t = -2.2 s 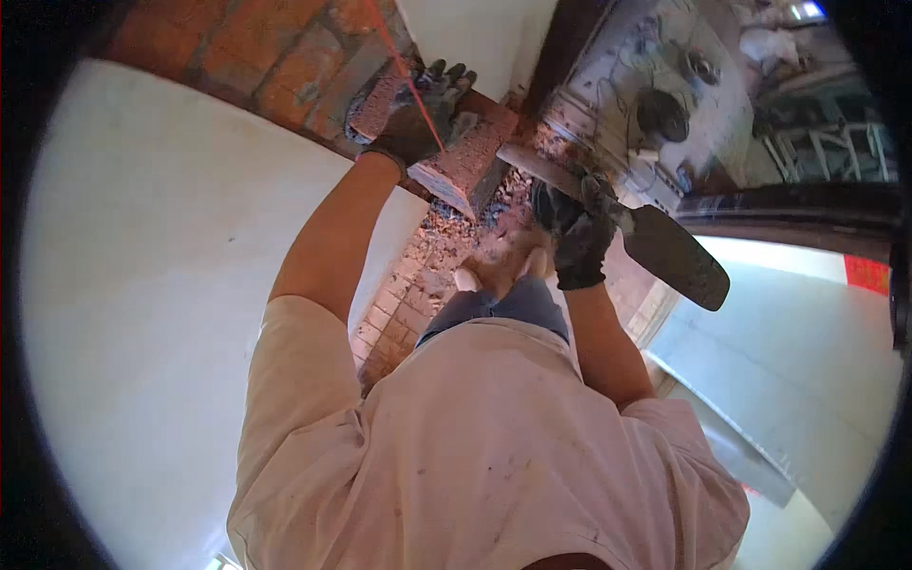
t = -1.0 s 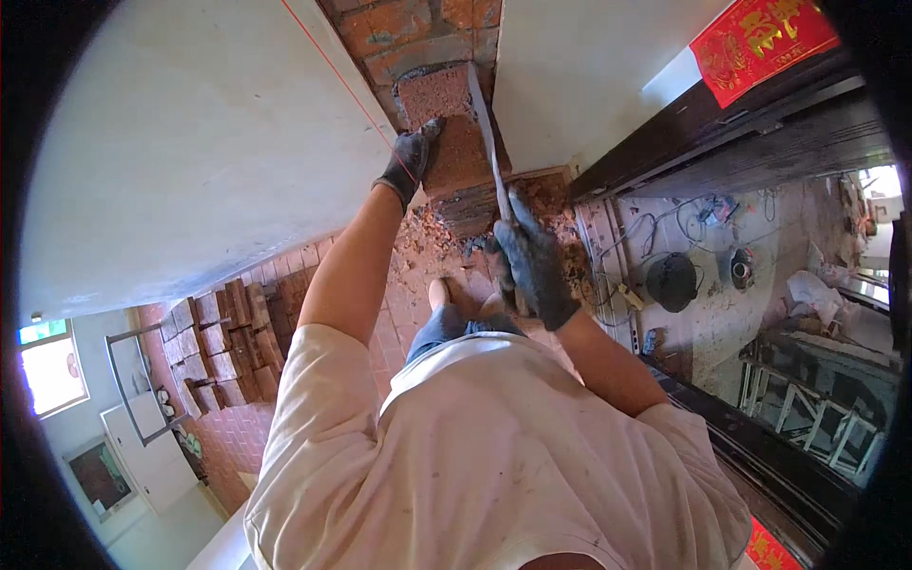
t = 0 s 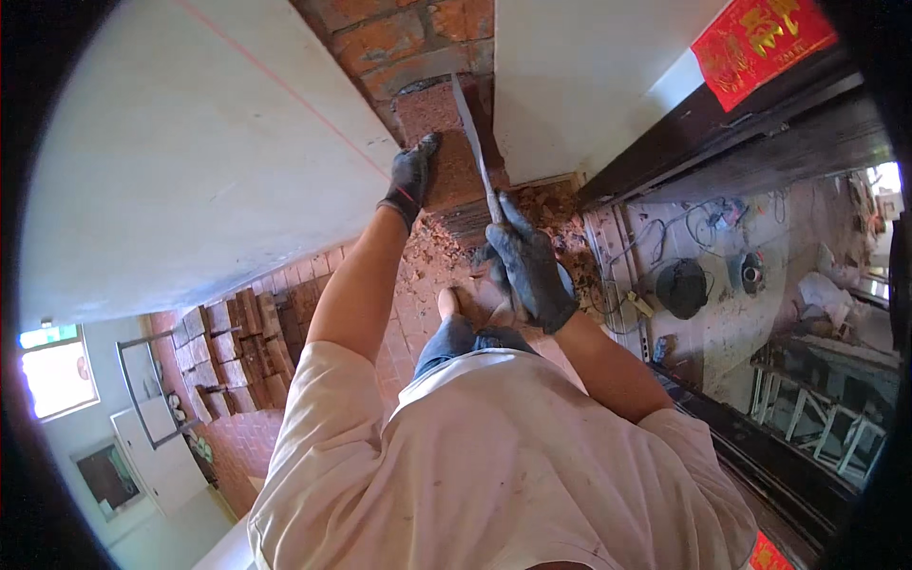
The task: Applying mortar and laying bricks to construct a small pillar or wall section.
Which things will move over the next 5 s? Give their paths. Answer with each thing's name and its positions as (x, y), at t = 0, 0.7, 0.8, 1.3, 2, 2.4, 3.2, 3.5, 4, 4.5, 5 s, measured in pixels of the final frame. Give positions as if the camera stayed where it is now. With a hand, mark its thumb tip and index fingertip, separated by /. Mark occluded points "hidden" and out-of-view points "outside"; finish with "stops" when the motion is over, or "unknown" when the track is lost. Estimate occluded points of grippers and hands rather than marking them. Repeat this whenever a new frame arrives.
steel brick trowel: (482, 168) (503, 202) (501, 210) (507, 210) (503, 264) (506, 257) (559, 200) (568, 207) (537, 137) (555, 144) (470, 320)
left hand: (433, 136)/(438, 141) (439, 125)/(414, 90) (451, 140)/(449, 107) (460, 149)/(469, 116) (458, 147)/(464, 114) (458, 149)/(465, 115) (447, 149)/(452, 113) (344, 314)/(337, 302) (352, 403)/(356, 412) (356, 372)/(358, 378) (318, 338)/(322, 344)
right hand: (493, 230)/(495, 198) (519, 302)/(525, 257) (517, 303)/(523, 261) (516, 311)/(523, 266) (537, 350)/(539, 310) (536, 346)/(536, 310) (568, 284)/(557, 264) (597, 247)/(579, 253) (566, 167)/(556, 167) (545, 256)/(543, 221) (483, 379)/(489, 362)

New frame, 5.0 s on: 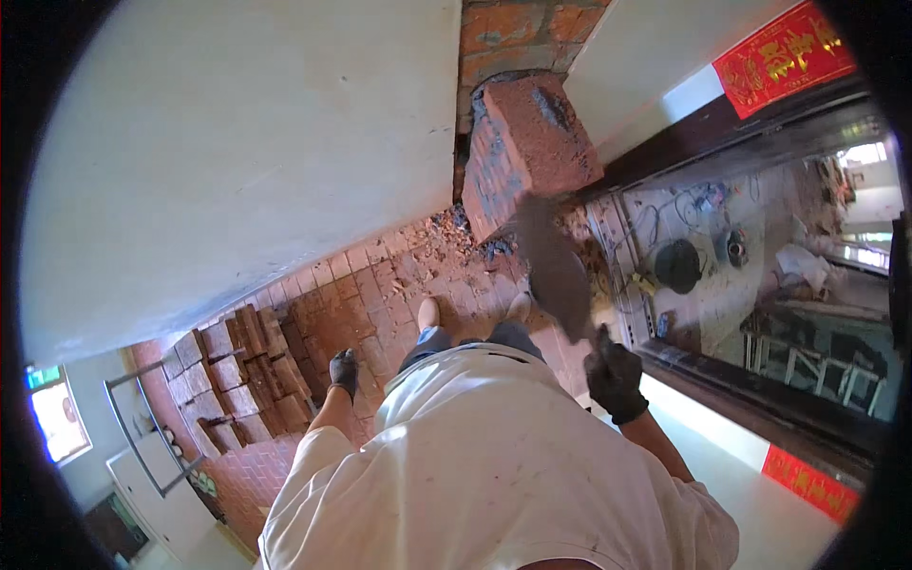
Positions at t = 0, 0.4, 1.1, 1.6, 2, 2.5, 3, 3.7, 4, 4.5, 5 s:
steel brick trowel: (570, 302) (505, 217) (513, 151) (530, 192) (593, 292) (600, 230) (590, 257) (600, 266) (617, 215) (660, 202) (597, 227)
left hand: (349, 349)/(352, 355) (321, 328)/(326, 335) (323, 346)/(325, 353) (341, 292)/(343, 298) (467, 169)/(448, 150) (541, 152)/(556, 123) (545, 156)/(563, 126) (533, 147)/(535, 116) (414, 306)/(404, 303) (429, 406)/(439, 408) (544, 179)/(555, 195)
right hand: (590, 356)/(595, 338) (528, 286)/(526, 244) (535, 238)/(533, 185) (528, 272)/(529, 258) (613, 367)/(620, 331) (627, 308)/(624, 307) (622, 311)/(619, 306) (648, 296)/(640, 275) (667, 244)/(662, 236) (713, 236)/(706, 216) (629, 301)/(627, 282)

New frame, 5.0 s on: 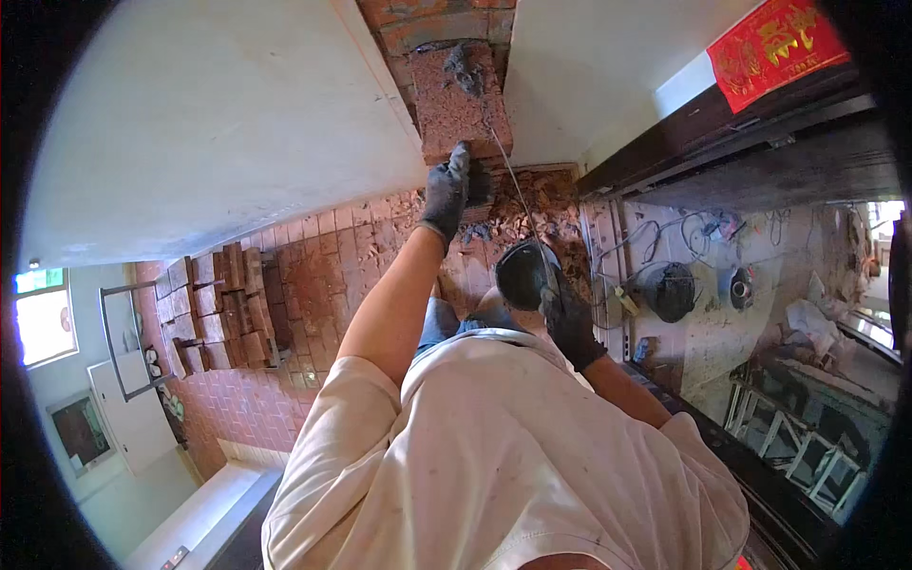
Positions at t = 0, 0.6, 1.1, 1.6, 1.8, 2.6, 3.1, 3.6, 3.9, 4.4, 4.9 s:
steel brick trowel: (524, 207) (539, 220) (482, 105) (530, 90) (521, 96) (614, 348) (575, 369) (636, 362) (666, 342) (660, 301) (663, 311)
red brick: (460, 103) (462, 100) (448, 100) (466, 103) (468, 103) (421, 99) hidden hidden hidden hidden hidden
black plastic bucket: (527, 275) (527, 275) (527, 275) (527, 275) (527, 275) (527, 275) (506, 264) (522, 280) (598, 281) (634, 264) (630, 263)
left hand: (463, 146)/(481, 166) (462, 146)/(482, 165) (463, 149)/(479, 162) (469, 146)/(489, 163) (475, 148)/(492, 166) (402, 335)/(401, 348) (453, 244)/(450, 239) (466, 266)/(467, 266) (544, 284)/(542, 274) (614, 265)/(609, 260) (610, 260)/(606, 254)
right hand: (547, 296)/(553, 275) (555, 304)/(557, 286) (506, 164)/(500, 153) (553, 128)/(541, 132) (537, 147)/(528, 140) (608, 376)/(602, 373) (579, 383)/(573, 387) (629, 374)/(618, 380) (659, 357)/(654, 362) (660, 301)/(649, 308) (657, 316)/(651, 319)

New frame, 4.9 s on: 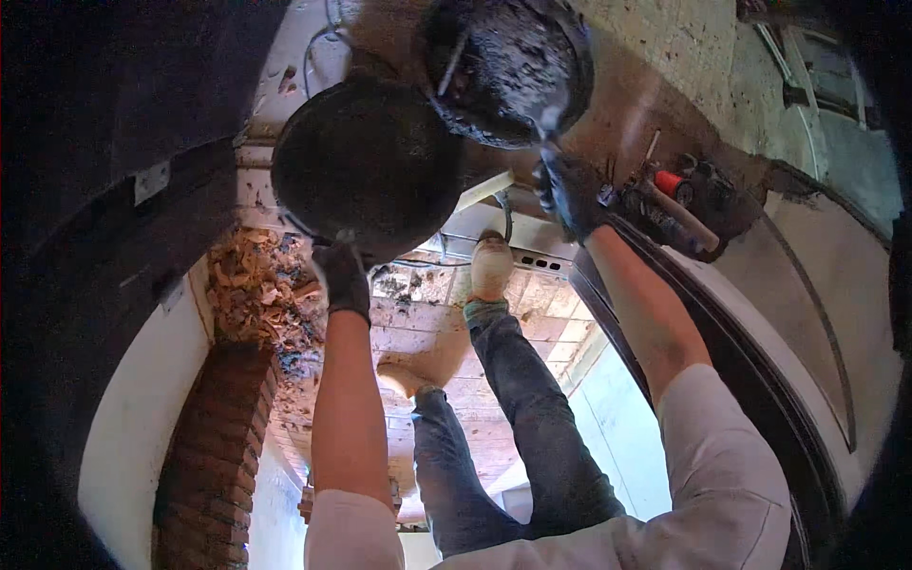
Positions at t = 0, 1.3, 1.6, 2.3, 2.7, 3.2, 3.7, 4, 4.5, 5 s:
steel brick trowel: (544, 121) (507, 118) (550, 103) (586, 122) (546, 121) (559, 107) (488, 188) (426, 350) (411, 345) (338, 327)
black plastic bucket: (366, 171) (376, 172) (374, 173) (361, 183) (380, 170) (373, 177) (393, 180) (315, 364) (341, 368) (318, 303)
left hand: (344, 229)/(336, 218) (360, 242)/(348, 233) (362, 243)/(352, 232) (363, 242)/(357, 233) (370, 238)/(362, 227) (366, 247)/(358, 236) (393, 232)/(393, 230) (367, 388)/(362, 377) (384, 386)/(378, 380) (329, 336)/(318, 327)
right hand: (545, 150)/(542, 172) (516, 152)/(515, 182) (552, 149)/(540, 173) (632, 194)/(634, 182) (561, 145)/(577, 172) (566, 157)/(558, 174) (531, 252)/(536, 238) (474, 400)/(474, 392) (440, 399)/(442, 400) (353, 340)/(367, 348)

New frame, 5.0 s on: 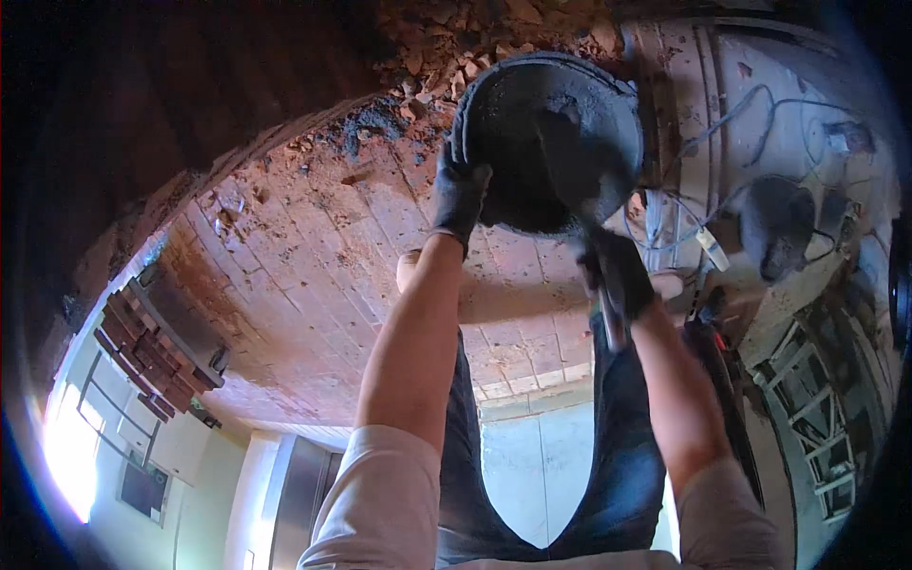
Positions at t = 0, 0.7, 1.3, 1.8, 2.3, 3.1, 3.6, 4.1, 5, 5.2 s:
steel brick trowel: (584, 199) (561, 220) (568, 183) (621, 191) (548, 190) (612, 226) (574, 176) (563, 185) (512, 210) (543, 208)
black plastic bucket: (546, 142) (553, 150) (534, 155) (558, 146) (565, 150) (571, 149) (578, 144) (569, 143) (529, 147) (541, 151)
left hand: (485, 173)/(472, 149) (489, 218)/(487, 207) (482, 217)/(481, 207) (490, 216)/(491, 212) (495, 216)/(499, 207) (503, 214)/(509, 207) (503, 214)/(506, 211) (497, 215)/(495, 215) (468, 231)/(452, 221) (422, 320)/(404, 308)
right hand: (595, 232)/(586, 252) (568, 242)/(574, 262) (586, 198)/(587, 228) (643, 218)/(661, 219) (567, 203)/(556, 233) (633, 246)/(640, 245) (579, 199)/(570, 224) (578, 198)/(573, 227) (537, 244)/(536, 266) (567, 250)/(561, 267)

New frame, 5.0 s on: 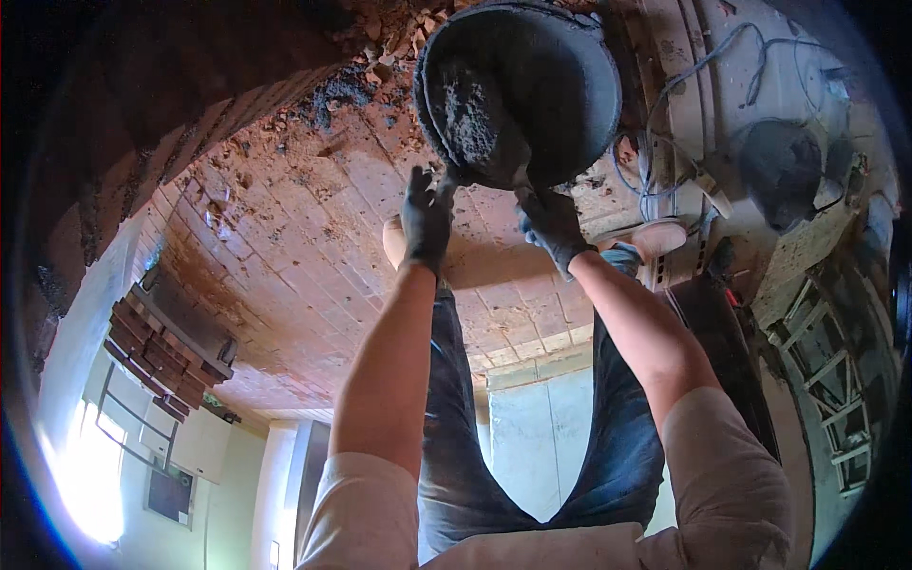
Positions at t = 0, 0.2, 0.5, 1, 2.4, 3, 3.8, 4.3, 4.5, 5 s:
steel brick trowel: (506, 160) (537, 154) (630, 214) hidden (633, 129) (522, 159) (678, 406) hidden hidden hidden
black plastic bucket: (517, 94) (530, 97) (530, 97) (530, 97) (557, 93) (620, 101) (544, 165) stops
left hand: (462, 184)/(447, 176) (420, 279)/(403, 268) (379, 417)/(363, 408) (312, 434)/(313, 427) (469, 120)/(466, 96) (496, 122)/(488, 95) (293, 435)/(288, 422) unknown
right hand: (535, 193)/(536, 217) (565, 195)/(561, 214) (637, 272)/(625, 292) unknown

